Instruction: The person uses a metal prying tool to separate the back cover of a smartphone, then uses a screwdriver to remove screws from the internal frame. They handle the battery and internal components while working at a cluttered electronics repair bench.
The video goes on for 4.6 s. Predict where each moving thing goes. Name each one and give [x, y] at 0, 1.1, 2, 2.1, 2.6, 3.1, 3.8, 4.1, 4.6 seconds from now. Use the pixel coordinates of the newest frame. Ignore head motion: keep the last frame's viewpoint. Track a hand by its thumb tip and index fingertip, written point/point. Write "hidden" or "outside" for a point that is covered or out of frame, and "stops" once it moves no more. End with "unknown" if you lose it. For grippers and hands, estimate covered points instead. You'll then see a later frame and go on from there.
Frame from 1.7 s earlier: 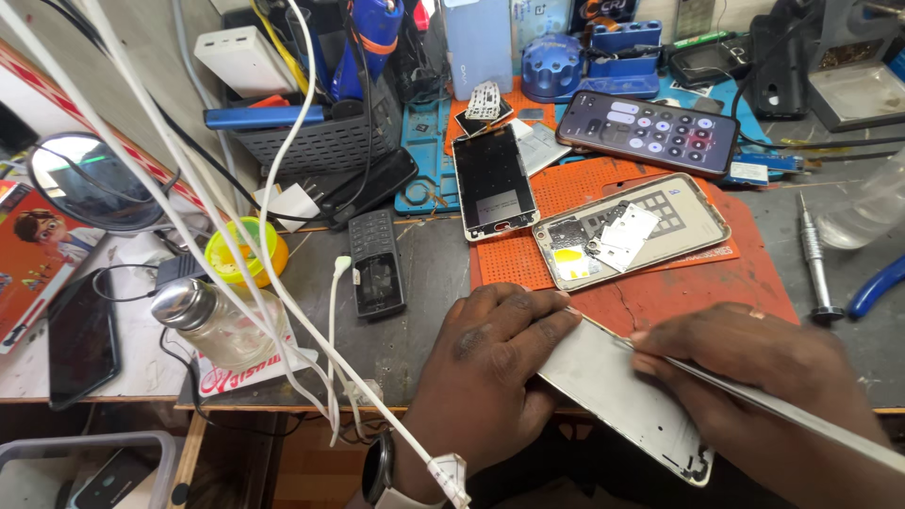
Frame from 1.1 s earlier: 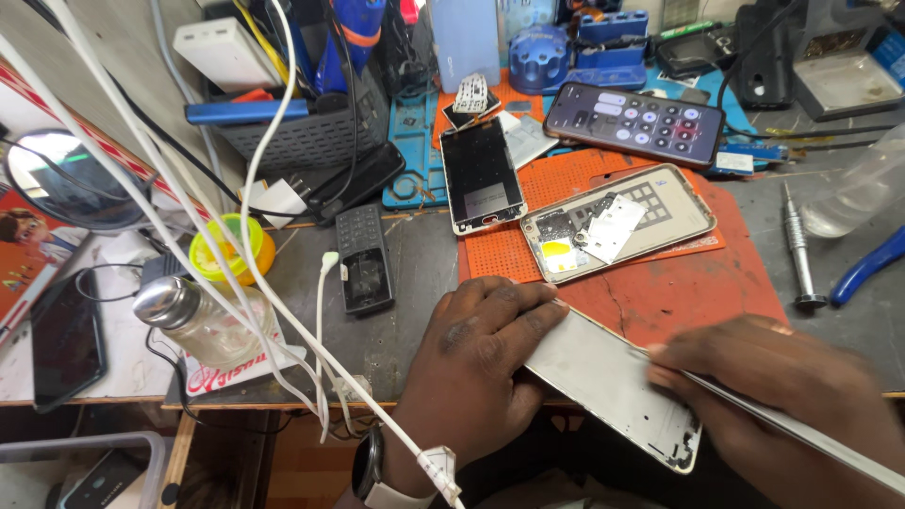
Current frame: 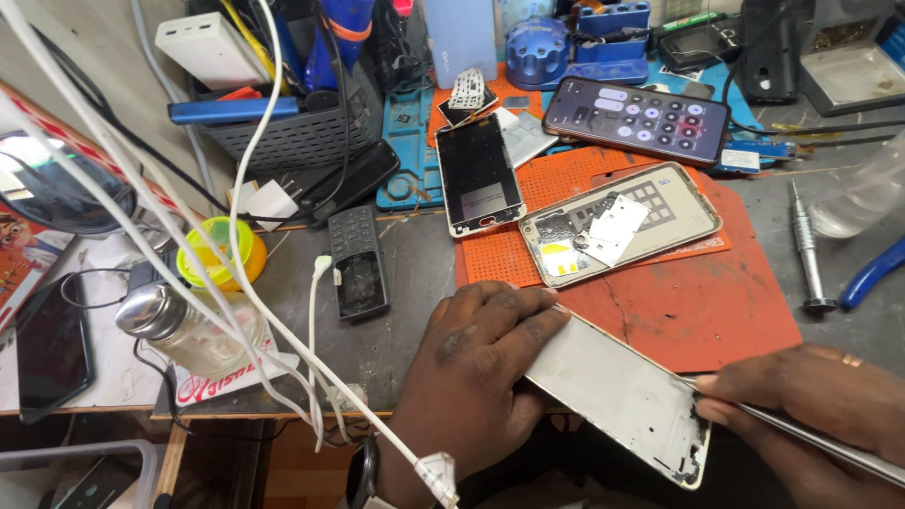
metal prying tool: [820, 443] [794, 416] [751, 378] [727, 365] [764, 389] [785, 395] [721, 369] [764, 393] [752, 391]
left hand: [536, 387]/[557, 315] [526, 388]/[553, 313] [533, 383]/[553, 315] [528, 383]/[552, 314] [537, 383]/[555, 312] [529, 387]/[551, 312] [524, 388]/[549, 313] [520, 391]/[545, 303] [523, 392]/[534, 273]
right hand: [692, 402]/[696, 379] [671, 392]/[673, 366] [627, 367]/[633, 344] [610, 354]/[618, 336] [627, 369]/[636, 347] [661, 385]/[661, 358] [610, 356]/[614, 337] [637, 373]/[639, 341] [629, 369]/[636, 345]

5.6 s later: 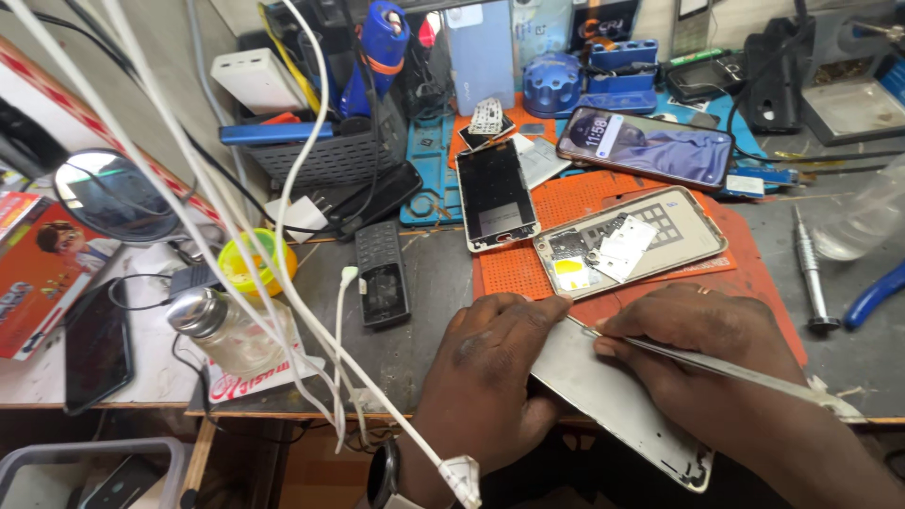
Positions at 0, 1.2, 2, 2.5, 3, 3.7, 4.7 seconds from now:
metal prying tool: [714, 365] [719, 362] [788, 407] [746, 388] [862, 471] [860, 476] [759, 382]
left hand: [544, 393]/[562, 298] [550, 398]/[570, 308] [550, 397]/[569, 308] [556, 403]/[572, 315] [560, 405]/[580, 325] [568, 403]/[581, 327] [545, 402]/[565, 328]
right hand: [610, 350]/[609, 340] [617, 350]/[624, 339] [664, 383]/[675, 366] [629, 374]/[632, 353] [787, 440]/[797, 418] [752, 437]/[755, 429] [629, 363]/[639, 350]

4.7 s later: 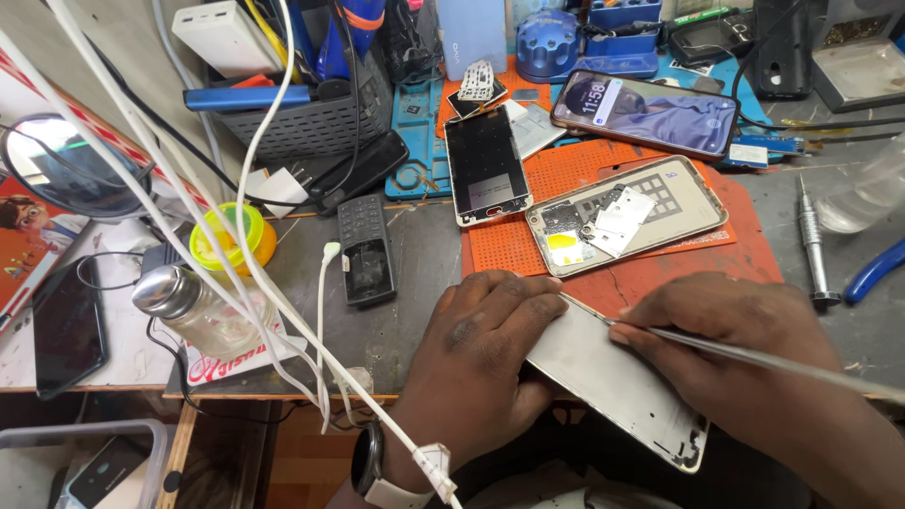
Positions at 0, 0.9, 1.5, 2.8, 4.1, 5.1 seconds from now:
silver phone body with battery: [608, 379] [545, 333] [579, 395] [575, 391] [574, 394] [567, 387]
metal prying tool: [749, 358] [819, 397] [835, 391] [796, 388] stops
gold phone back cover: [626, 216] [626, 216] [620, 236] [593, 213] stops
left hand: [533, 380]/[555, 305] [528, 389]/[500, 379] [555, 473]/[572, 438] [547, 482]/[567, 421] [544, 477]/[565, 418] [537, 480]/[558, 418]
right hand: [619, 340]/[630, 327] [716, 426]/[730, 318] [775, 345]/[767, 295] [701, 358]/[703, 334] [681, 349]/[679, 327] [681, 346]/[675, 323]

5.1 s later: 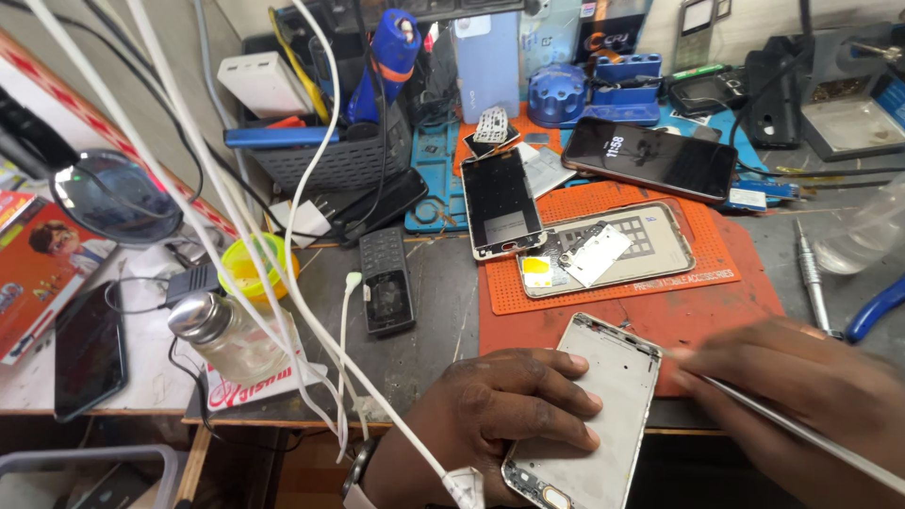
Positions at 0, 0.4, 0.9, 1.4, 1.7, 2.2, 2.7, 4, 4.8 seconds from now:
silver phone body with battery: [587, 420] [581, 422] [584, 420] [593, 417] [589, 420] [592, 422] [588, 421] [539, 342] [470, 211]
metal prying tool: [806, 433] [720, 369] [730, 366] [707, 362] [724, 372] [722, 376] [762, 398] [738, 278] hidden
left hand: outside/[578, 450] [558, 502]/[579, 444] outside/[580, 451] [553, 498]/[579, 451] [558, 502]/[574, 451] [562, 502]/[577, 453] [556, 505]/[579, 452] [500, 374]/[525, 338] [401, 138]/[451, 139]
right hand: [694, 385]/[688, 361] [627, 351]/[631, 337] [628, 349]/[629, 326] [624, 352]/[628, 327] [631, 355]/[628, 328] [630, 360]/[624, 332] [656, 360]/[659, 339] [708, 291]/[777, 325] [476, 222]/[484, 186]

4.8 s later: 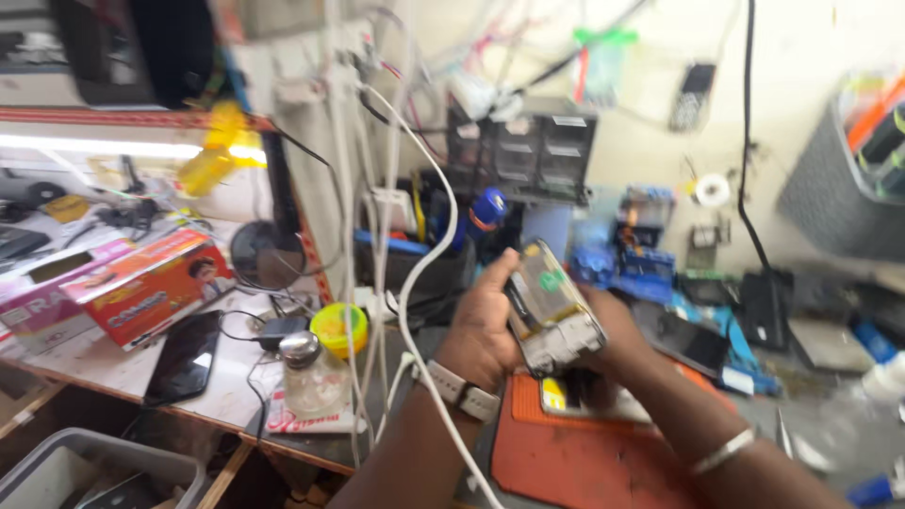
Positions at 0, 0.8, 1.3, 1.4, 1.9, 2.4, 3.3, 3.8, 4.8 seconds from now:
silver phone body with battery: [552, 308] [561, 288] [590, 364] [595, 379] stops
black display panel with white rim: hidden hidden [662, 271] [663, 265] [607, 252] [611, 254] [614, 250] [618, 250] [708, 245]
left hand: [512, 250]/[546, 257] [518, 237]/[536, 242] [600, 300]/[583, 293] [613, 305]/[593, 302] [606, 282]/[606, 284] [625, 305]/[606, 277] [633, 318]/[618, 274] [632, 317]/[620, 273] [644, 339]/[577, 297]
right hand: [550, 323]/[561, 298] [578, 286]/[569, 286] [677, 271]/[679, 275] [685, 272]/[682, 271] [650, 302]/[646, 271] [651, 312]/[648, 281] [646, 316]/[639, 289] [643, 317]/[636, 292] [685, 281]/[673, 262]

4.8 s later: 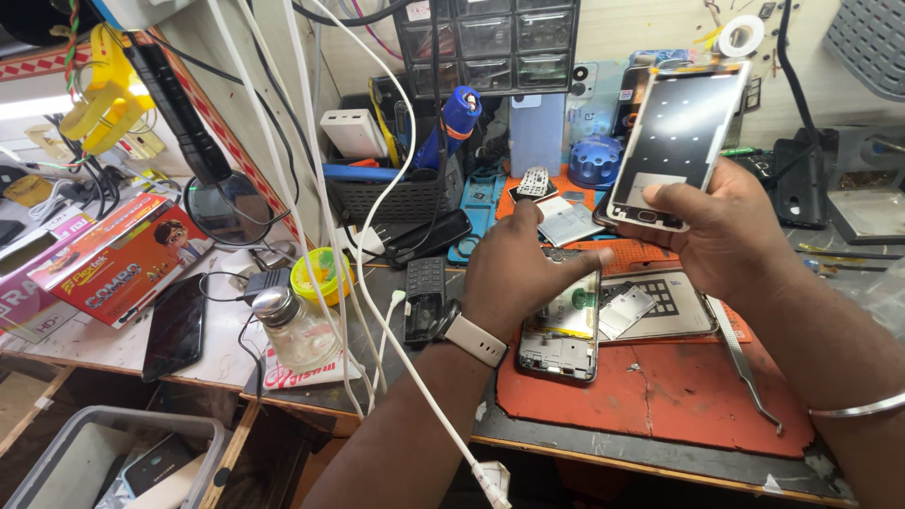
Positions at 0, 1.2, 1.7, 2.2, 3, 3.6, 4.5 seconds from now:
silver phone body with battery: [561, 317] [544, 383] [555, 345] [572, 272] [541, 231] [545, 245] [546, 248]
black display panel with white rim: [677, 144] [620, 241] [643, 267] [657, 166] [662, 152] [600, 208] [581, 221]
left hand: [608, 261]/[535, 222] [583, 359]/[517, 298] [568, 298]/[569, 301] [548, 176]/[636, 213] [532, 211]/[539, 196] [535, 217]/[538, 200] [539, 223]/[539, 202]
right hand: [652, 189]/[639, 169] [598, 265]/[594, 262] [613, 310]/[620, 277] [631, 238]/[614, 205] [674, 173]/[640, 187] [613, 226]/[596, 201] [595, 237]/[590, 204]

